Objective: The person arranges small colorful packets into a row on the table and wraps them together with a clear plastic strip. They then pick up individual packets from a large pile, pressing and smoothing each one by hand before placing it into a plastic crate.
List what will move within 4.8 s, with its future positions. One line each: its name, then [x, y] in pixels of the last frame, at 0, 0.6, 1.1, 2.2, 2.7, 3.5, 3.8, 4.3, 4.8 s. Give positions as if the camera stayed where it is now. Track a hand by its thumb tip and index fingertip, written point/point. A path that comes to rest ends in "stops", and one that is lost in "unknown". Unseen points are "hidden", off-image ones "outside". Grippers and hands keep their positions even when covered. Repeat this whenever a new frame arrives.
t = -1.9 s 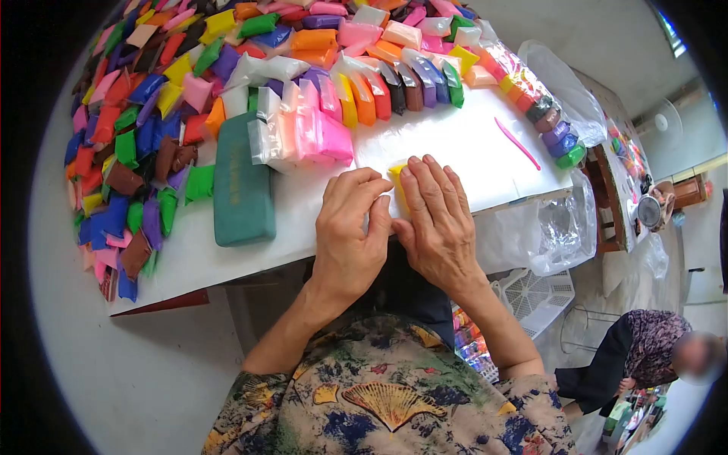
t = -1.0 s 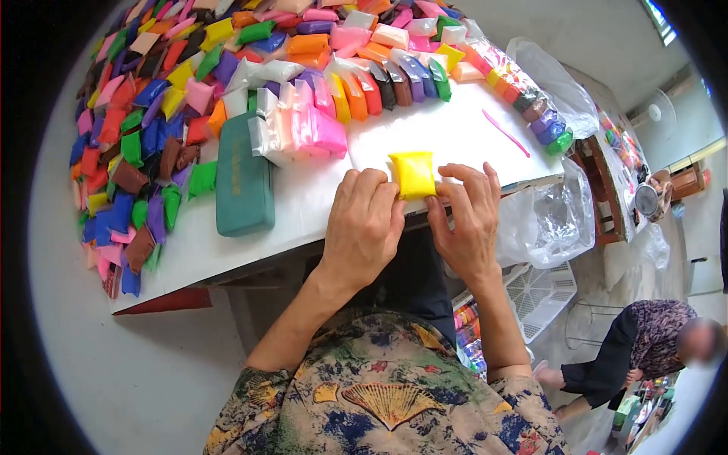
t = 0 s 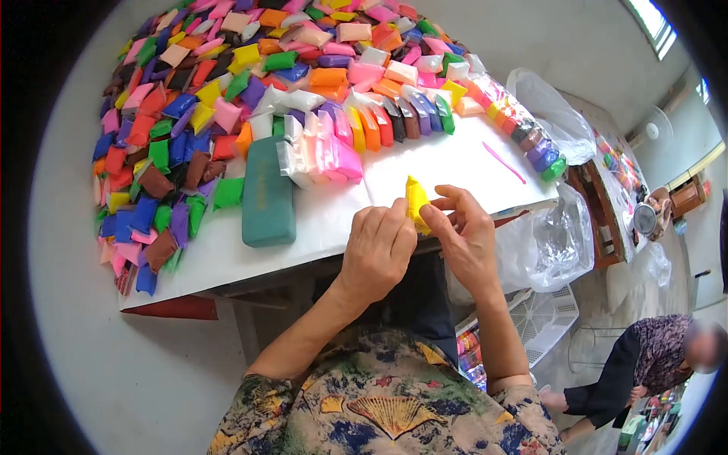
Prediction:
yellow clay packet: [417, 204] [362, 154] stops
orange clay packet: [245, 139] [245, 139] [245, 139] [341, 178] [413, 205] [420, 198] [411, 206] hidden hidden
left hand: [410, 233]/[406, 221] [364, 221]/[363, 200] [371, 224]/[372, 205] [322, 173]/[328, 172] [400, 199]/[406, 179] [396, 210]/[403, 194] [401, 212]/[403, 197] [394, 208]/[395, 192] [415, 214]/[416, 195]
right hand: [421, 210]/[436, 189] [374, 174]/[374, 144] [375, 168]/[375, 148] [421, 176]/[426, 146] [419, 223]/[419, 182] [421, 213]/[439, 171] [410, 223]/[427, 189] [393, 206]/[417, 178] [401, 221]/[416, 190]

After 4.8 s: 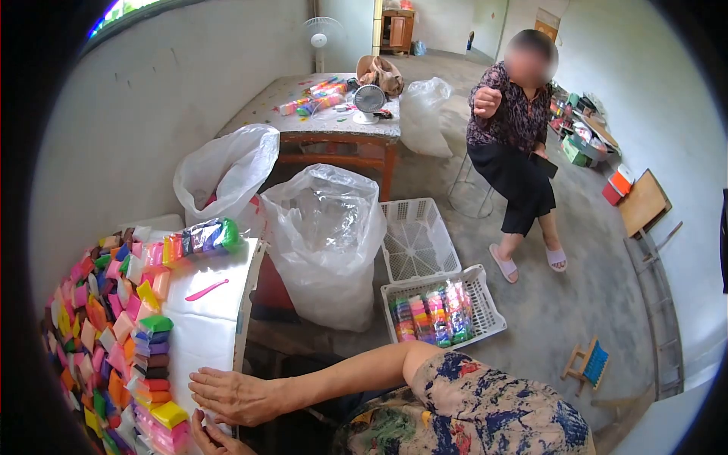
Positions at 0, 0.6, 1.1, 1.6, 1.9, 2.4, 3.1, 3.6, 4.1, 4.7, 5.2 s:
orange clay packet: hidden hidden hidden [200, 401] [201, 399] [202, 403] [168, 402] stops
left hand: [206, 421]/[196, 409] [208, 427]/[198, 412] [204, 427]/[191, 416] [219, 420]/[204, 419] [216, 420]/[209, 420] [219, 422]/[212, 425] [203, 432]/[187, 428] [200, 431]/[189, 427] [203, 429]/[192, 426] [213, 438]/[202, 432] unknown
right hand: [218, 419]/[198, 396] [214, 419]/[194, 393] [211, 422]/[188, 399] [221, 399]/[214, 391] [223, 398]/[217, 394] [224, 398]/[218, 396] [184, 408]/[158, 385] [182, 404]/[158, 395] [179, 403]/[158, 393] [190, 403]/[176, 392] [196, 406]/[185, 398]

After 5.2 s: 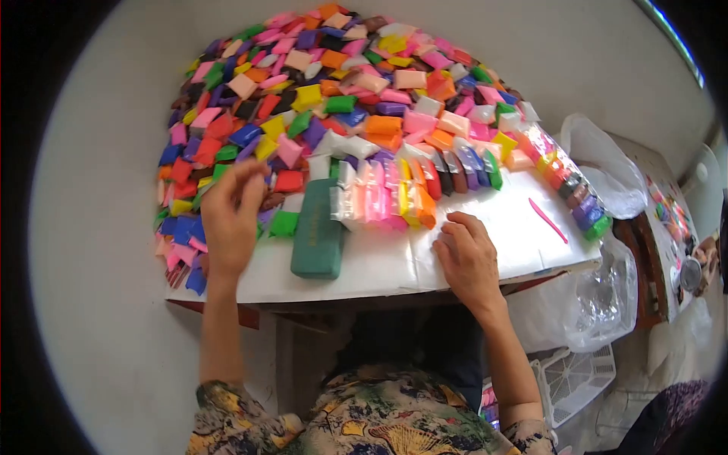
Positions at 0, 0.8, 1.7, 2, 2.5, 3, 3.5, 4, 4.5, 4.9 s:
red clay packet: [268, 107] hidden [472, 265] [453, 260] [447, 259] [453, 257] [461, 254] [465, 254] [448, 205] [437, 201]
left hand: [258, 180]/[264, 168] [272, 107]/[264, 94] [461, 267]/[468, 237] [428, 267]/[432, 237] [429, 266]/[436, 245] [442, 279]/[436, 260] [440, 280]/[441, 270] [446, 280]/[443, 274] [419, 259]/[419, 245] [423, 264]/[424, 252]
right hand: [440, 244]/[447, 229] [440, 243]/[447, 229] [478, 278]/[484, 258] [439, 291]/[459, 250] [449, 287]/[454, 244] [464, 285]/[478, 265] [471, 279]/[479, 276] [476, 280]/[487, 272] [447, 221]/[464, 213] [441, 219]/[450, 213]

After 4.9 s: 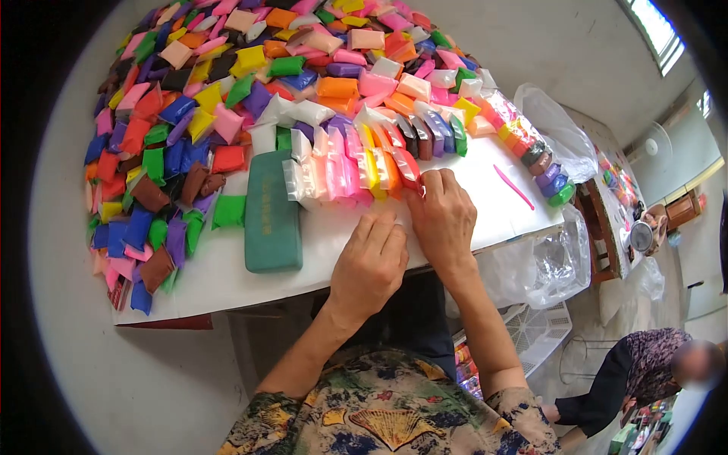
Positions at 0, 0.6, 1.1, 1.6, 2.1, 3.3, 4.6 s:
black clay packet: [176, 80] [176, 80] [176, 80] [176, 73] [177, 65] hidden hidden
left hand: [399, 242]/[401, 229] [302, 231]/[302, 220] [147, 117]/[153, 102] [185, 77]/[180, 70] [183, 71]/[180, 63] [432, 226]/[433, 208] [437, 229]/[435, 209]
right hand: [412, 190]/[422, 183] [419, 199]/[428, 182] [429, 212]/[435, 200] [429, 212]/[433, 203] [432, 211]/[436, 200] [434, 244]/[455, 203] [442, 244]/[459, 204]

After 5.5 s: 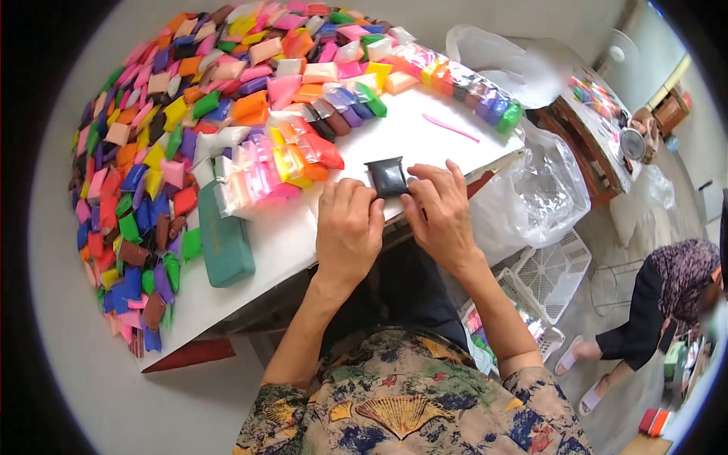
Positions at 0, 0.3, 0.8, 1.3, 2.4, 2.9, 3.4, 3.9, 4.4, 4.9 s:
black clay packet: [387, 177] [385, 178] [386, 188] [399, 197] [369, 148] [338, 142] [331, 136] [337, 140] stops
left hand: [377, 204]/[372, 198] [377, 207]/[374, 198] [368, 212]/[367, 209] [372, 227]/[374, 215] [341, 211]/[335, 198] [346, 216]/[341, 206] [347, 221]/[344, 211] [133, 195]/[137, 179] [139, 166]/[142, 154] [195, 85]/[188, 77]
right hand: [406, 198]/[414, 191] [408, 196]/[410, 192] [409, 195]/[418, 181] [419, 171]/[412, 166] [362, 157]/[375, 132] [358, 159]/[356, 135] [349, 154]/[349, 133] [371, 168]/[373, 157] stops

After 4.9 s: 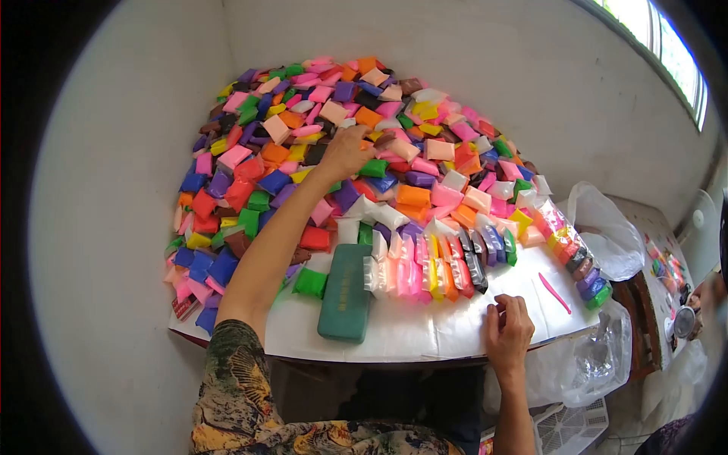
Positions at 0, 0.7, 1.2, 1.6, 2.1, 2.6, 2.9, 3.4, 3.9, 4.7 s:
brown clay packet: [384, 140] [408, 140] [513, 341] [515, 316] [499, 311] [508, 326] [507, 324] [510, 323] [510, 340] [514, 345]
left hand: [375, 146]/[369, 132] [388, 134]/[395, 132] [499, 318]/[505, 317] [490, 325]/[494, 318] [479, 329]/[483, 327] [480, 341]/[482, 329] [493, 347]/[490, 335] [491, 343]/[490, 340] [495, 356]/[493, 322] [489, 357]/[502, 342]
right hand: [493, 309]/[497, 302] [490, 306]/[499, 299] [509, 357]/[517, 336] [512, 334]/[529, 315] [484, 342]/[504, 312] [529, 342]/[536, 322] [515, 343]/[524, 339] [515, 344]/[518, 342] [509, 358]/[513, 358] [498, 358]/[526, 336]

